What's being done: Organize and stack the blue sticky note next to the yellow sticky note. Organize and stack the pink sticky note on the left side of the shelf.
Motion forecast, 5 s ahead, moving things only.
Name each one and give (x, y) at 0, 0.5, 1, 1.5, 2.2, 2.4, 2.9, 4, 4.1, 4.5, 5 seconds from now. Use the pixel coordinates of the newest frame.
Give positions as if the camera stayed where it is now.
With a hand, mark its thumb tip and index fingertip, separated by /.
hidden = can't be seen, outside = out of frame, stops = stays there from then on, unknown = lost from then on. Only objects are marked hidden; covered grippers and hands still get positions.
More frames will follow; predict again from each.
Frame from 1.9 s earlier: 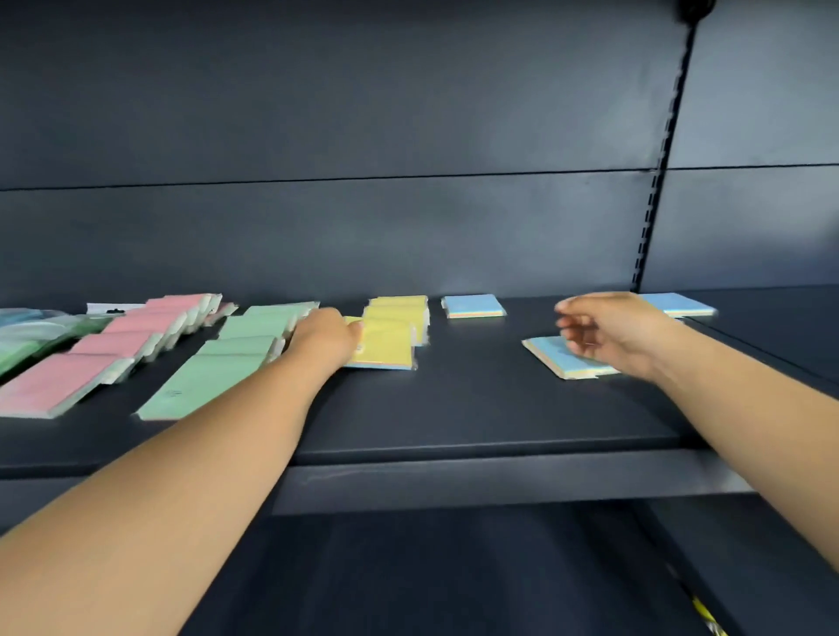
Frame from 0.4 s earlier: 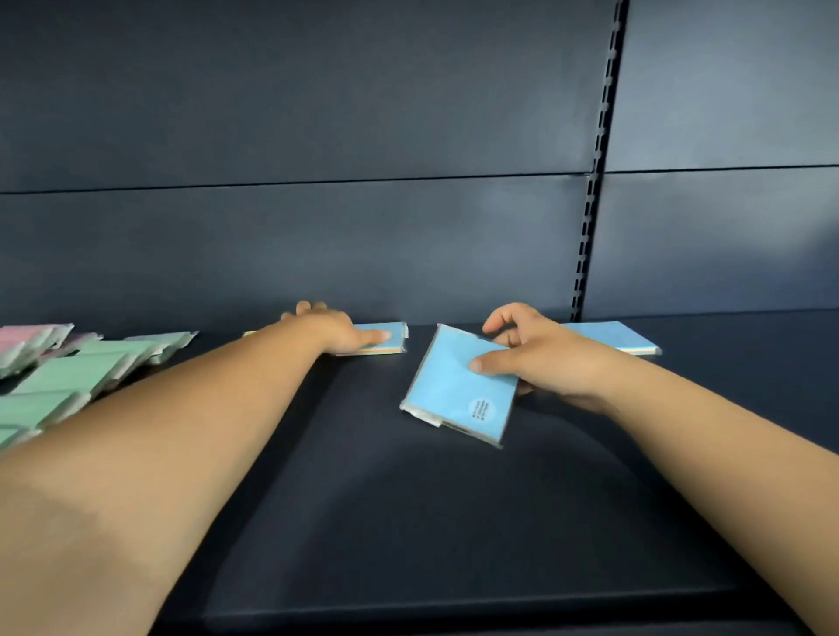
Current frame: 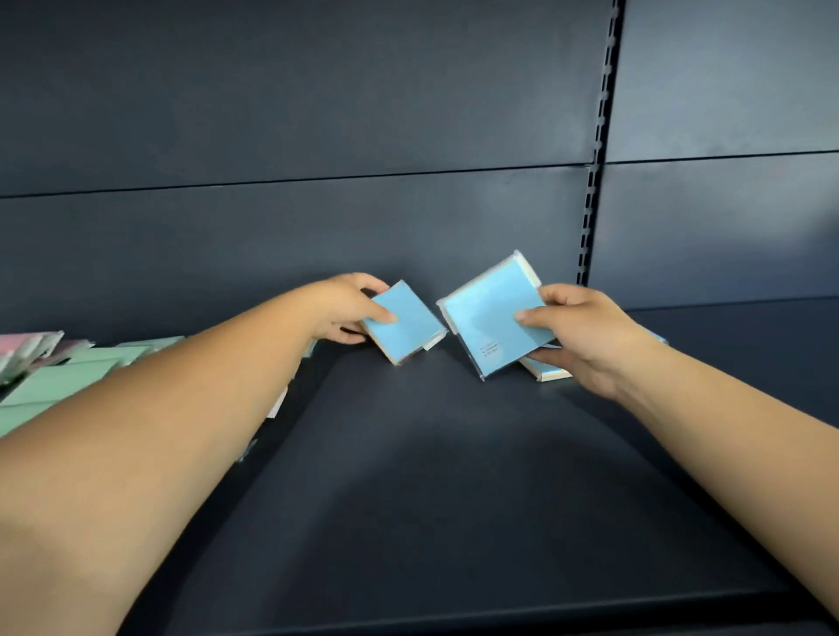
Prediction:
blue sticky note pad: (496, 315) (491, 328) (408, 344) (395, 351) (385, 343) stops
blue sticky note pad: (548, 368) (548, 368) (548, 368) (548, 368) (570, 355) (571, 337) (392, 350) (403, 361) stops
blue sticky note pad: (655, 337) (655, 337) (655, 337) (655, 337) (603, 330) (619, 322) (563, 303) (409, 405) (399, 407) stops
left hand: (391, 322)/(395, 301) (385, 318)/(389, 299) (378, 338)/(369, 342) (387, 363)/(383, 344) (567, 356)/(500, 335) (553, 347)/(524, 308) (364, 340)/(367, 329) (331, 432)/(308, 430) (292, 447)/(290, 396) outside/(16, 513) unknown
right hand: (512, 314)/(510, 308) (504, 323)/(509, 322) (422, 335)/(437, 337) (512, 332)/(535, 347) (598, 333)/(635, 332) (590, 337)/(618, 326) (571, 295)/(591, 276) (429, 369)/(458, 330) (426, 366)/(445, 327) (184, 582)/(240, 502) unknown

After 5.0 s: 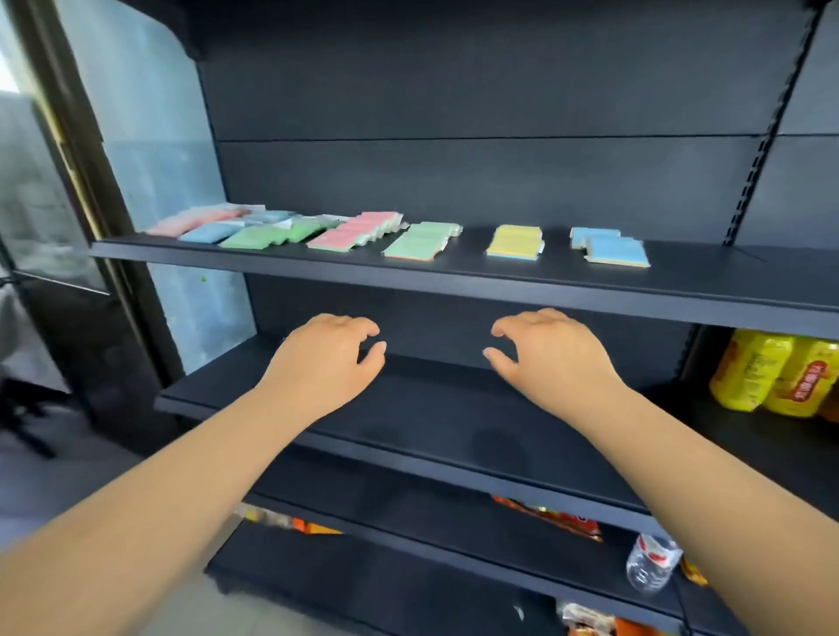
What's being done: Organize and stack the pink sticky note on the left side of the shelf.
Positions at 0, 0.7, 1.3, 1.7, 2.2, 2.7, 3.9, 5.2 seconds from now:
bunch of pink sticky note packs: (225, 211) (225, 211) (225, 211) (225, 211) (225, 211) (225, 211) (213, 192) (199, 187)
left hand: (383, 332)/(379, 320) (87, 275)/(98, 259) (84, 247)/(93, 236) (134, 220)/(141, 217) (181, 196)/(189, 199) (223, 199)/(231, 209) (215, 184)/(231, 193) (224, 190)/(235, 181)
right hand: (481, 337)/(488, 323) (191, 276)/(215, 264) (145, 232)/(167, 227) (168, 212)/(189, 217) (214, 194)/(227, 205) (251, 204)/(253, 208) (251, 201)/(250, 200) (241, 179)/(243, 178)

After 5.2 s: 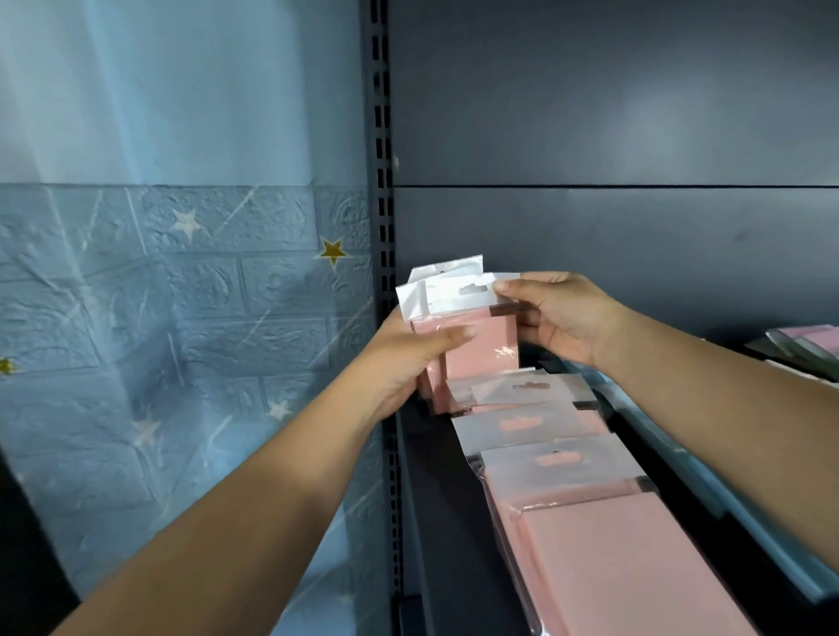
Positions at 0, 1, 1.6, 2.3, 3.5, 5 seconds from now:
bunch of pink sticky note packs: (465, 341) (462, 332) (473, 330) (503, 380) stops
bunch of pink sticky note packs: (522, 392) (522, 392) (522, 392) (522, 392) (455, 361) (435, 373)
left hand: (477, 327)/(469, 294) (445, 336)/(438, 309) (437, 336)/(439, 321) (462, 368)/(471, 390) (431, 334)/(451, 362) (446, 365)/(424, 346)
right hand: (487, 287)/(485, 283) (491, 344)/(478, 324) (499, 335)/(488, 332) (494, 362)/(527, 385) (504, 329)/(502, 342) (476, 293)/(480, 294)

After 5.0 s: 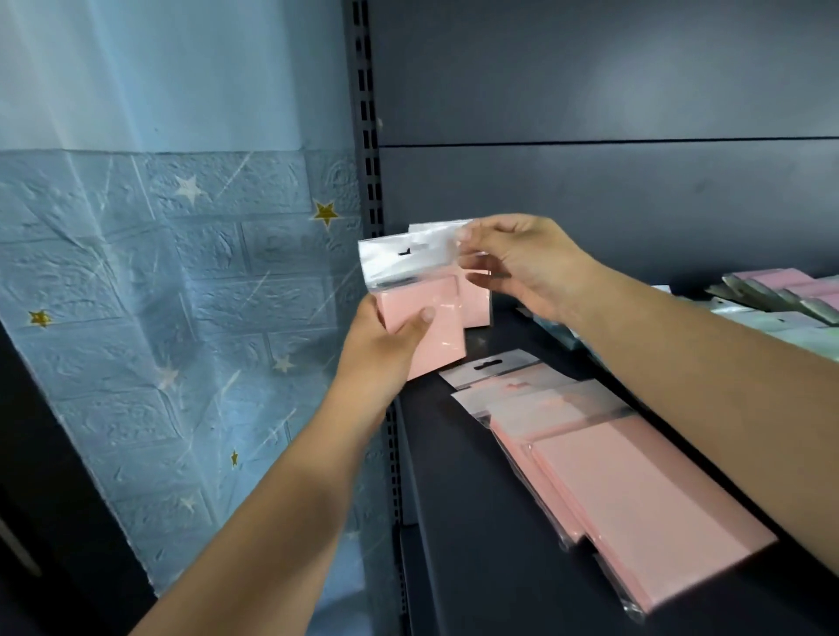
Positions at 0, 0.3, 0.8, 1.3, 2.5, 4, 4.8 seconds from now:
bunch of pink sticky note packs: (418, 309) (387, 316) (388, 320) (388, 326) (442, 284) (446, 271) hidden
pink sticky note pack: (514, 386) (514, 386) (501, 387) (472, 319) (446, 308) (456, 289) (485, 297)
left hand: (428, 302)/(409, 289) (400, 307)/(380, 291) (400, 309)/(376, 290) (388, 275)/(380, 291) (423, 322)/(419, 276) (437, 297)/(422, 276) (480, 334)/(478, 336)
right hand: (452, 239)/(455, 239) (488, 346)/(507, 350) (479, 375)/(508, 360) (469, 264)/(480, 258) (482, 310)/(461, 296) (464, 287)/(462, 284) (511, 319)/(545, 340)

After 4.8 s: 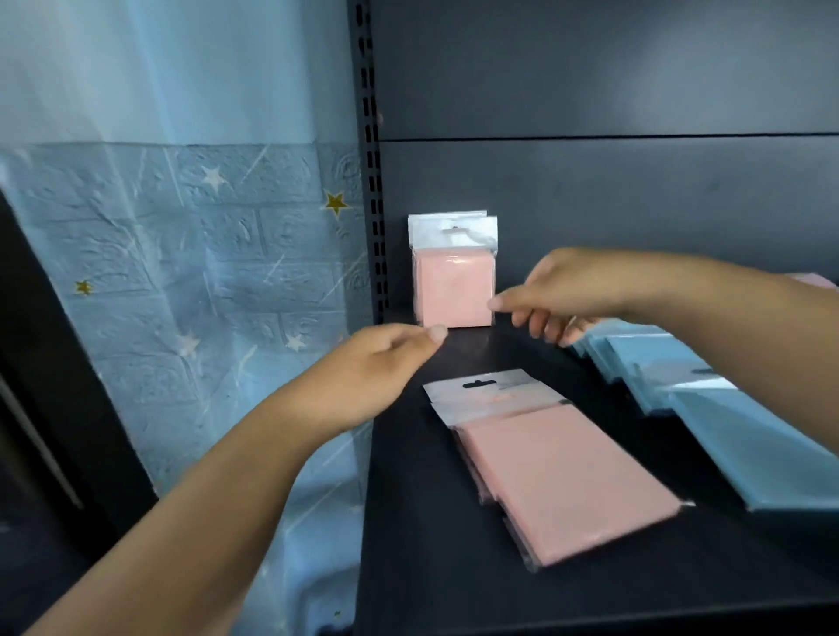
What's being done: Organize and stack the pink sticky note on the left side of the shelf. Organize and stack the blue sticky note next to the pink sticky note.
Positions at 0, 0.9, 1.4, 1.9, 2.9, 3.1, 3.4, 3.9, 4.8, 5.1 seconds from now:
bunch of pink sticky note packs: (551, 466) (559, 402) (527, 367) (514, 369) (457, 279) (458, 284) (457, 282) (454, 282) stops
left hand: (443, 316)/(451, 320) (462, 372)/(469, 401) (494, 394)/(470, 358) (483, 326)/(484, 323) (429, 253)/(424, 250) (434, 267)/(424, 254) (428, 266)/(410, 247) (431, 310)/(432, 281) (744, 371)/(671, 394) (795, 411)/(637, 377)
right hand: (486, 307)/(518, 328) (507, 374)/(544, 378) (528, 369)/(527, 344) (559, 389)/(533, 360) (488, 308)/(488, 308) (491, 311)/(494, 300) (487, 309)/(494, 297) (476, 316)/(482, 307) (647, 313)/(646, 332) (715, 355)/(686, 359)

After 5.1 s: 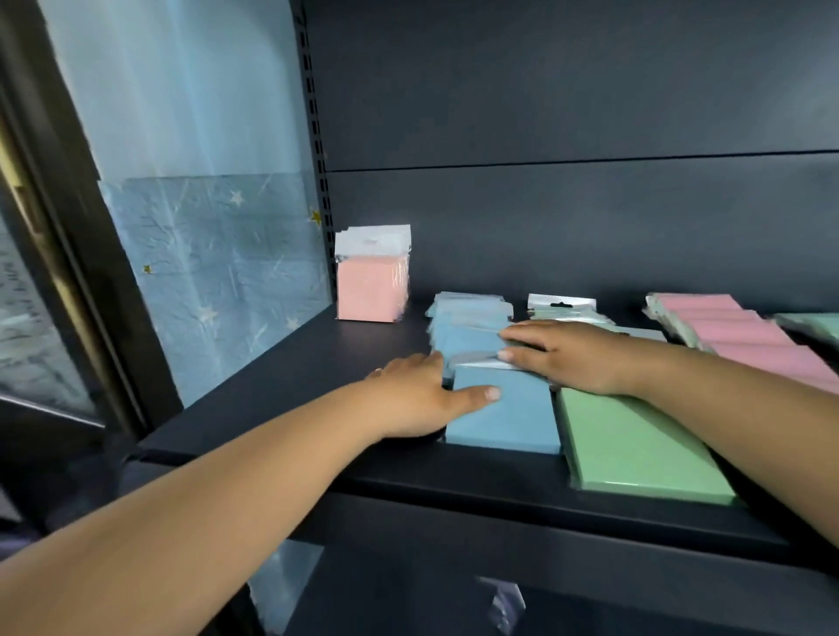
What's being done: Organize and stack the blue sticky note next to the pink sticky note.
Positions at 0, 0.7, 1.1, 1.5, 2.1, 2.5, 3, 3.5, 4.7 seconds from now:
bunch of blue sticky note packs: (469, 304) (469, 304) (475, 284) (446, 240) (442, 259) (438, 271) (430, 275) (427, 278) (454, 270)
blue sticky note pack: hidden (454, 289) (454, 289) (454, 289) (454, 289) (454, 289) (429, 335) (442, 297) (442, 285)
left hand: (512, 389)/(460, 363) (460, 309)/(467, 305) (461, 290)/(469, 296) (424, 252)/(438, 265) (430, 278)/(440, 253) (431, 271)/(436, 253) (425, 273)/(422, 260) (417, 259)/(423, 271) (431, 287)/(437, 262)
right hand: (495, 346)/(508, 353) (462, 284)/(479, 294) (476, 291)/(480, 299) (449, 240)/(442, 234) (449, 262)/(445, 259) (441, 268)/(438, 252) (449, 312)/(460, 318) (460, 273)/(464, 268) (460, 296)/(457, 286)

